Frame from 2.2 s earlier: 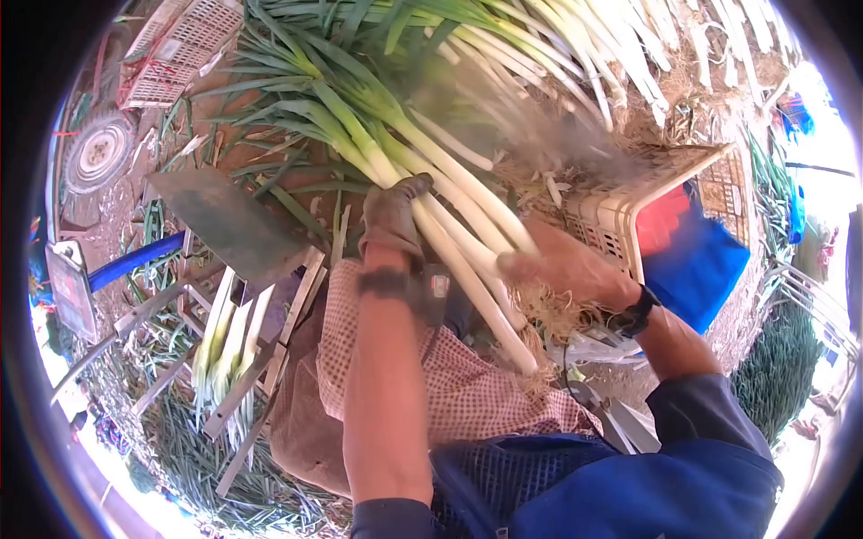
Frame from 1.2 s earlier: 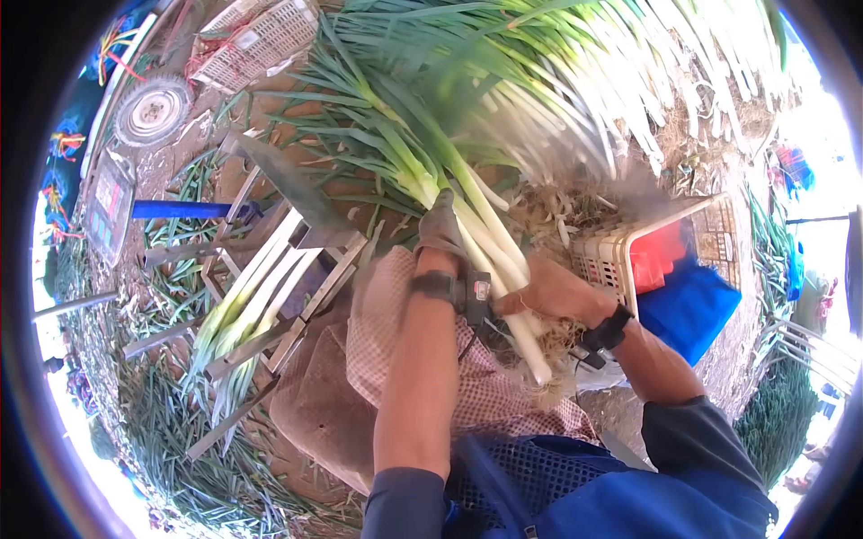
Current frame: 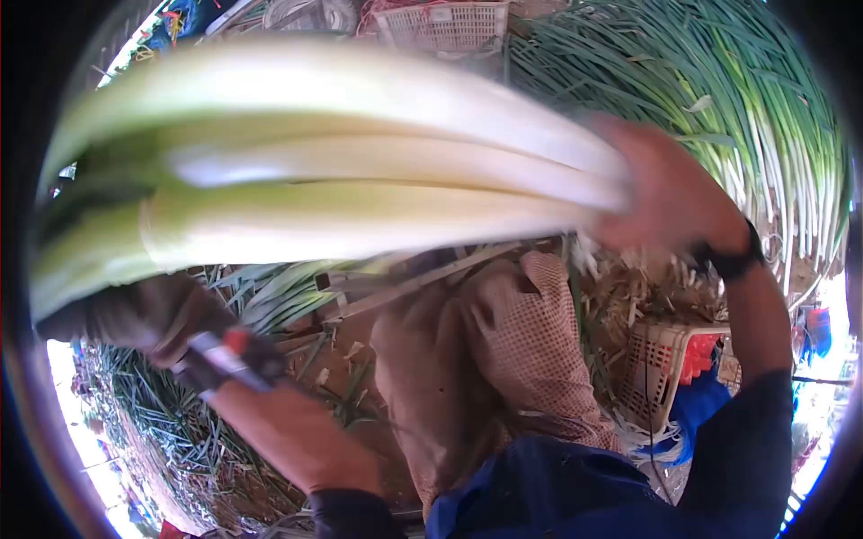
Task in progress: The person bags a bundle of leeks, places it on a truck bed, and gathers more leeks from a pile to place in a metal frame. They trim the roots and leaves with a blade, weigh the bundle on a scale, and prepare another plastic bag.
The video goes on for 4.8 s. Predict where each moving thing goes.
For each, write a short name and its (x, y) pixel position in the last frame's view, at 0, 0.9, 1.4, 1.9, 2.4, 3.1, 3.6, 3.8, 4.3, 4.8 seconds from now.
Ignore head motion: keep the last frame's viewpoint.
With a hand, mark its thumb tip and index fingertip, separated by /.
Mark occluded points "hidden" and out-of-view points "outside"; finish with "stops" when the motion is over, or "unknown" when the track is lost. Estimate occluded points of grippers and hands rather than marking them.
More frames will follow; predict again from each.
bunch of thick leeks: (270, 175) (340, 207) (352, 206) (358, 219) (345, 227) (332, 227) (325, 234) (328, 235) (345, 217) (345, 217)
left hand: (74, 298)/(85, 211) (304, 193)/(294, 182) (323, 207)/(303, 196) (325, 205)/(310, 206) (300, 196)/(301, 200) (264, 211)/(259, 219) (233, 245)/(232, 254) (235, 266)/(235, 271) (318, 221)/(303, 203) (344, 227)/(319, 204)
right hand: (590, 212)/(573, 146) (387, 184)/(382, 167) (367, 168)/(384, 151) (393, 198)/(399, 177) (358, 220)/(357, 187) (362, 219)/(359, 187) (362, 220)/(359, 187) (361, 220)/(359, 185) (362, 213)/(368, 201) (592, 223)/(592, 224)

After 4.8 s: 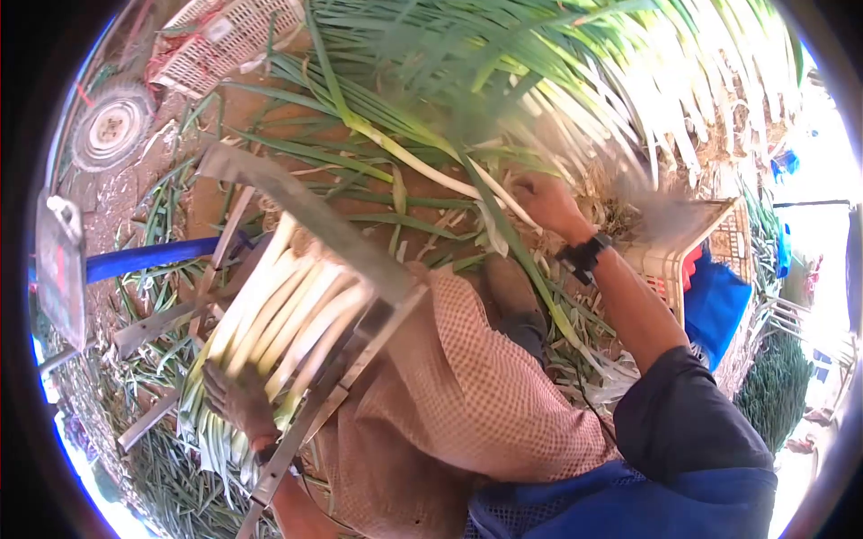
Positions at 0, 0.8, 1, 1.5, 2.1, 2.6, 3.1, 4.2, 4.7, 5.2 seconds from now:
pair of leeks: (384, 139) (388, 139) (381, 133) (458, 227) (581, 307) (628, 284) (622, 292) (641, 305) (624, 304) (642, 312)
left hand: (243, 367)/(206, 361) (246, 363)/(208, 360) (245, 366)/(206, 362) outside/(142, 491) (611, 277)/(597, 282) (629, 263)/(619, 250) (655, 312)/(646, 288) (647, 323)/(638, 294) (632, 314)/(628, 289) (645, 333)/(640, 300)
right hand: (516, 190)/(516, 188) (475, 206)/(477, 183) (473, 207)/(477, 193) (578, 310)/(570, 306) (679, 424)/(658, 405) (692, 411)/(680, 396) (707, 339)/(701, 319) (731, 199)/(721, 214) (681, 349)/(685, 355) (738, 239)/(735, 238)

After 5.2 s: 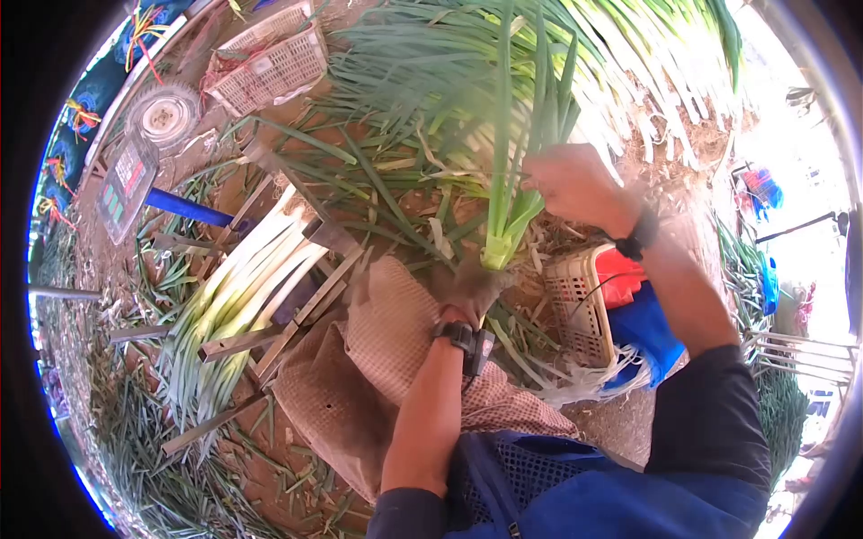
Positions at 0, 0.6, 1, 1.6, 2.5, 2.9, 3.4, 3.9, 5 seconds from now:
pair of leeks: (496, 253) (482, 246) (490, 250) (461, 233) (231, 303) hidden hidden hidden hidden
left hand: (511, 279)/(509, 256) (501, 273)/(493, 251) (500, 276)/(499, 258) (488, 242)/(480, 223) (204, 348)/(217, 345) (195, 346)/(190, 325) (228, 300)/(227, 298) (231, 297)/(229, 295) (413, 237)/(398, 222)
right hand: (544, 171)/(540, 171) (499, 185)/(514, 191) (497, 204)/(503, 219) (540, 349)/(538, 293) (271, 265)/(273, 246) (327, 229)/(324, 224) (489, 179)/(504, 160) (483, 173)/(499, 168) (477, 250)/(492, 244)

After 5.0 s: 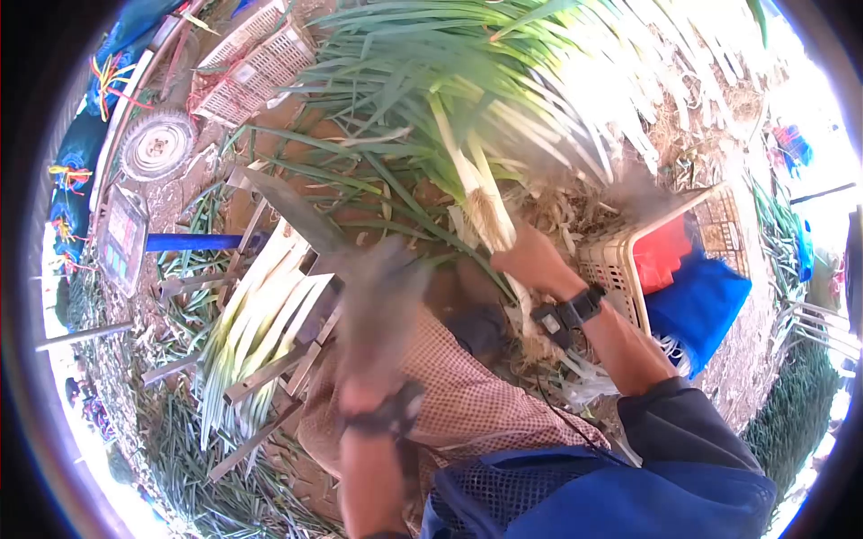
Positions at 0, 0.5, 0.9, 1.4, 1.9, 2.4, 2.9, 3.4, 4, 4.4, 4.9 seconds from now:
bunch of several leeks: (456, 141) (460, 161) (471, 194) (481, 207) (508, 249) (525, 267) (543, 296) (543, 341) (159, 434) (148, 360) (200, 319)
left hand: (411, 273)/(395, 250) (475, 216)/(467, 229) (507, 309)/(495, 319) (540, 321)/(530, 335) (525, 260)/(549, 261) (556, 275)/(559, 272) (550, 275)/(561, 268) (485, 287)/(529, 251) (135, 419)/(120, 361) (147, 437)/(137, 411) (187, 336)/(176, 328)
right hand: (496, 259)/(514, 247) (495, 300)/(511, 288) (515, 299)/(507, 285) (521, 289)/(512, 279) (570, 395)/(584, 335) (557, 386)/(559, 350) (608, 415)/(597, 390) (620, 490)/(622, 452) outside/(482, 502) (178, 295)/(159, 299) (235, 279)/(216, 263)

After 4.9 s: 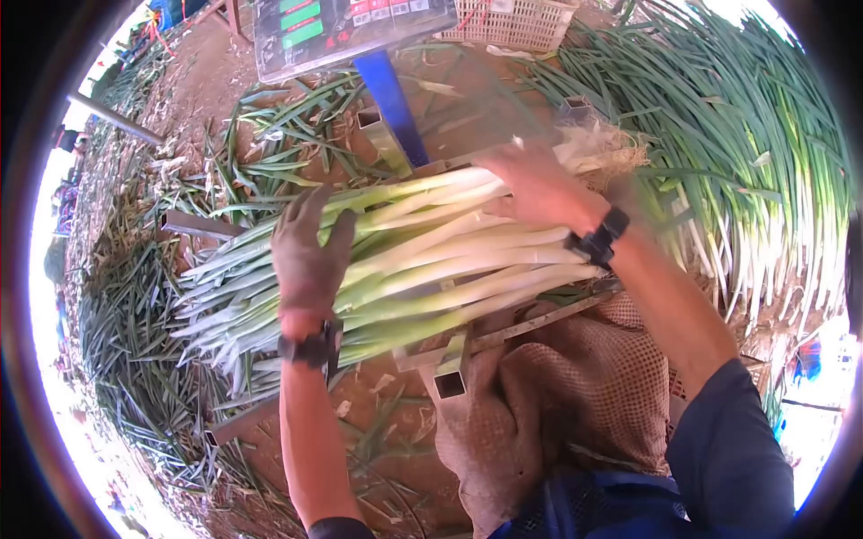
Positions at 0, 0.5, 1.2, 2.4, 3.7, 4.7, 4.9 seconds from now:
bunch of several leeks: (391, 209) (397, 208) (407, 204) (426, 202) hidden hidden hidden
small bunch of leeks: hidden hidden hidden hidden (673, 240) (653, 241) (649, 237)
left hand: (346, 215)/(328, 189) (365, 185)/(353, 199) (364, 191)/(354, 192) (466, 238)/(462, 204) (525, 256)/(493, 217) (647, 325)/(650, 299) (648, 327)/(650, 308)
right hand: (497, 205)/(475, 163) (477, 179)/(467, 160) (482, 171)/(478, 164) (555, 169)/(551, 167) (718, 280)/(720, 276) (685, 304)/(690, 297) (681, 309)/(684, 302)

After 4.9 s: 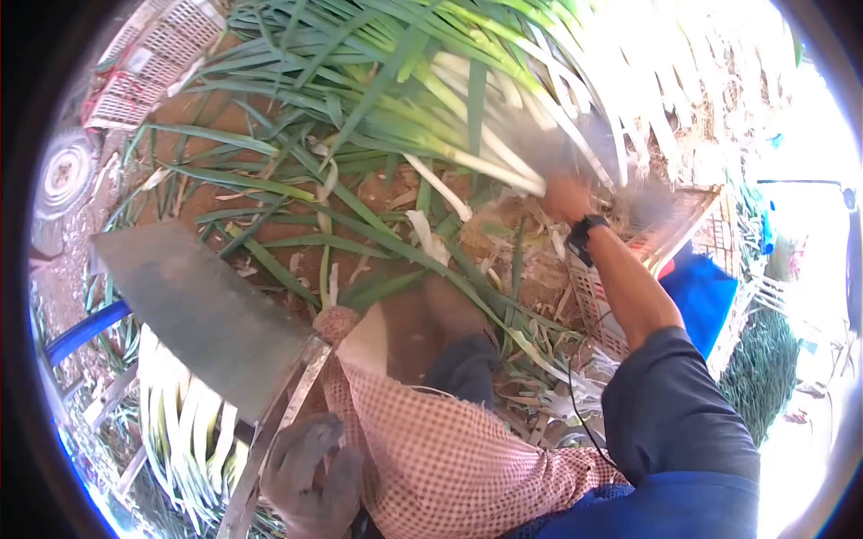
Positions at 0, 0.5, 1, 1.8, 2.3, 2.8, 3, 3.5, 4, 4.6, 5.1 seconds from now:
small bunch of leeks: (438, 135) (381, 323) (447, 351) (519, 417) (510, 448) outside hidden outside (210, 528) (225, 494) hidden
left hand: (342, 452)/(324, 428) (453, 443)/(458, 398) (524, 382)/(514, 374) (521, 370)/(526, 353) (532, 382)/(513, 373) outside/(498, 489) unknown
right hand: (545, 201)/(547, 184) (533, 470)/(500, 470) (531, 470)/(523, 412) (625, 476)/(611, 455) (579, 513)/(578, 468) outside/(658, 519) outside/(671, 531) (178, 508)/(163, 503) (243, 444)/(218, 429) (307, 492)/(299, 485) (429, 203)/(434, 192)

